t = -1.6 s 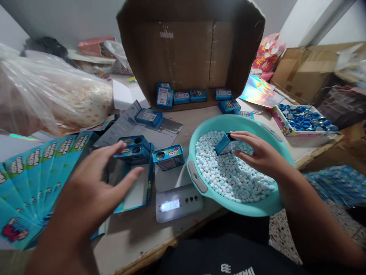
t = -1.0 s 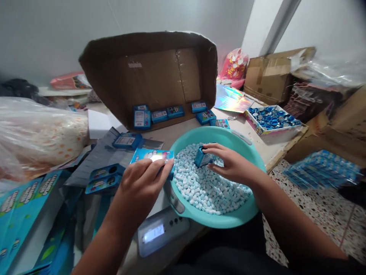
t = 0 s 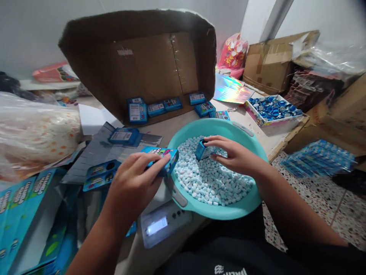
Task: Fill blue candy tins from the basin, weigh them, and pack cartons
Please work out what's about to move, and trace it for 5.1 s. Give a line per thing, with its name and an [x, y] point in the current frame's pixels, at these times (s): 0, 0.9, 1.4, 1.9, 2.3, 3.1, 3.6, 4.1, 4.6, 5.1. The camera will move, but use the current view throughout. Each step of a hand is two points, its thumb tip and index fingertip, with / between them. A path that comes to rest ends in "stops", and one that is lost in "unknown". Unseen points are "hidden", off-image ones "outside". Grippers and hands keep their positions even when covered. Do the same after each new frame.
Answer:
blue candy tin: [159, 159] [140, 183] [140, 183] [140, 183] [154, 170] [152, 155] [145, 177] [142, 178] stops
left hand: [160, 171]/[170, 158] [95, 210]/[86, 180] [92, 201]/[83, 179] [133, 193]/[100, 168] [149, 181]/[153, 164] [163, 171]/[177, 160] [147, 185]/[134, 168] [101, 198]/[61, 179] [108, 192]/[77, 172] [138, 181]/[127, 160]

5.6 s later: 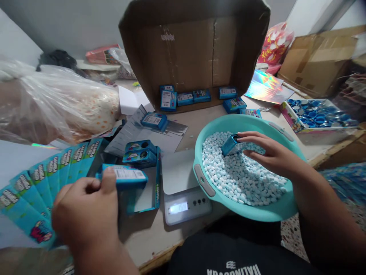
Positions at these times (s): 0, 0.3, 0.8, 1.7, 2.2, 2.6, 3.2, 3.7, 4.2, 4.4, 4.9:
blue candy tin: [151, 164] [140, 166] [139, 160] [140, 164] stops
blue candy tin: [232, 145] [232, 145] [233, 145] [171, 165] [172, 160] stops
blue candy tin: [201, 95] [201, 95] [201, 95] [201, 95] [209, 104] [225, 122] [256, 171] [217, 133] [216, 131] [216, 133] [222, 134]
right hand: [244, 153]/[236, 144] [245, 153]/[236, 145] [242, 155]/[236, 137] [176, 168]/[170, 159] [189, 105]/[190, 85] [221, 131]/[213, 98] [275, 144]/[250, 140] [223, 147]/[217, 146] [219, 176]/[211, 158] [231, 171]/[223, 157] [236, 146]/[231, 138]

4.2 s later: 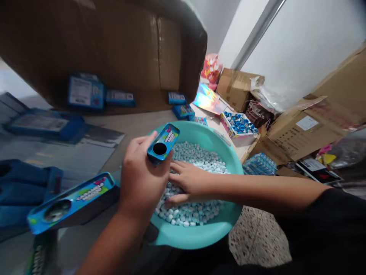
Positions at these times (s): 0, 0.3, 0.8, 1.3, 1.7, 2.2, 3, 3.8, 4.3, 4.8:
blue candy tin: [163, 144] [164, 145] [170, 147] [176, 153] [172, 149] [177, 153] [186, 165] [185, 164] [171, 156] [178, 152]
handful of pale blue candies: hidden hidden hidden hidden hidden hidden [204, 143] [195, 148] hidden hidden
left hand: [172, 151]/[162, 137] [173, 150]/[165, 140] [175, 153]/[170, 146] [169, 158]/[171, 139] [173, 154]/[165, 143] [181, 161]/[174, 150] [189, 174]/[189, 162] [189, 174]/[188, 160] [183, 164]/[171, 152] [183, 162]/[174, 148]
right hand: [169, 200]/[159, 178] [183, 190]/[174, 174] [188, 158]/[182, 149] [168, 163]/[162, 166] [177, 154]/[162, 165] unknown

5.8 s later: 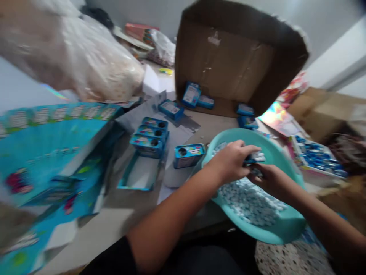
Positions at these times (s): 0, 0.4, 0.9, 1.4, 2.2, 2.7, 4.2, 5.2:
blue candy tin: [253, 159] [251, 160] [252, 161] [250, 162] [251, 163] [249, 161] [254, 160] [246, 155]
handful of pale blue candies: hidden [290, 151] [273, 148] [267, 151] [263, 151] hidden hidden hidden
left hand: [248, 167]/[261, 151] [246, 166]/[258, 157] [248, 167]/[259, 142] [252, 169]/[255, 163] [252, 169]/[255, 167] [254, 169]/[251, 163] [254, 164]/[258, 162] [247, 163]/[246, 150]
right hand: [247, 175]/[247, 176] [297, 137]/[289, 140] [287, 135]/[277, 139] [277, 138]/[271, 142] [270, 139]/[266, 144] [280, 143]/[271, 142] [238, 204]/[239, 171] [238, 191]/[237, 183]

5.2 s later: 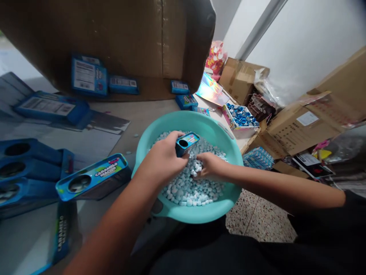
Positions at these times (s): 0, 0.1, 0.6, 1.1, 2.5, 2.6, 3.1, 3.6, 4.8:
blue candy tin: [186, 144] [186, 146] [189, 152] [187, 151] [189, 155] [190, 151] [188, 151] [190, 152] [188, 157]
handful of pale blue candies: [197, 168] [198, 171] [202, 130] [197, 135] [197, 143] [197, 140] hidden hidden hidden
left hand: [189, 152]/[186, 138] [188, 155]/[186, 139] [189, 162]/[196, 146] [188, 160]/[196, 147] [190, 163]/[197, 152] [191, 163]/[196, 154] [190, 161]/[185, 154] [192, 161]/[196, 149] [63, 209]/outside
right hand: [192, 180]/[189, 172] [194, 179]/[194, 174] [205, 111]/[203, 118] [199, 118]/[201, 124] [224, 114]/[209, 143] [225, 115]/[208, 146] [224, 128]/[175, 142] [204, 145]/[198, 148] [193, 164]/[187, 142]

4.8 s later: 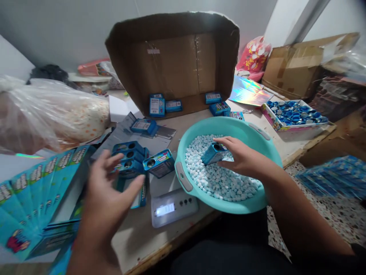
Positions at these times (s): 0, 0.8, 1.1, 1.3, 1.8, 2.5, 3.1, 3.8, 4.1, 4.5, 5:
blue candy tin: [159, 163] [178, 139] [179, 142] [163, 149] [158, 167] [158, 167] [158, 167] [167, 147] [164, 151] [158, 162] [158, 162]
blue candy tin: [214, 154] [232, 136] [232, 137] [231, 138] [229, 140] [228, 141] [228, 144] stops
left hand: [145, 175]/[120, 152] [175, 155]/[193, 148] [175, 155]/[186, 143] [165, 157]/[157, 142] [138, 172]/[123, 154] [236, 199]/[235, 196] [233, 191]/[231, 194] [166, 160]/[171, 144] [165, 159]/[160, 143] [147, 165]/[132, 149] [115, 166]/[109, 158]
right hand: [218, 160]/[212, 141] [230, 142]/[227, 130] [231, 142]/[228, 129] [230, 142]/[228, 130] [230, 142]/[227, 131] [227, 144]/[229, 132] [228, 145]/[228, 135] stops

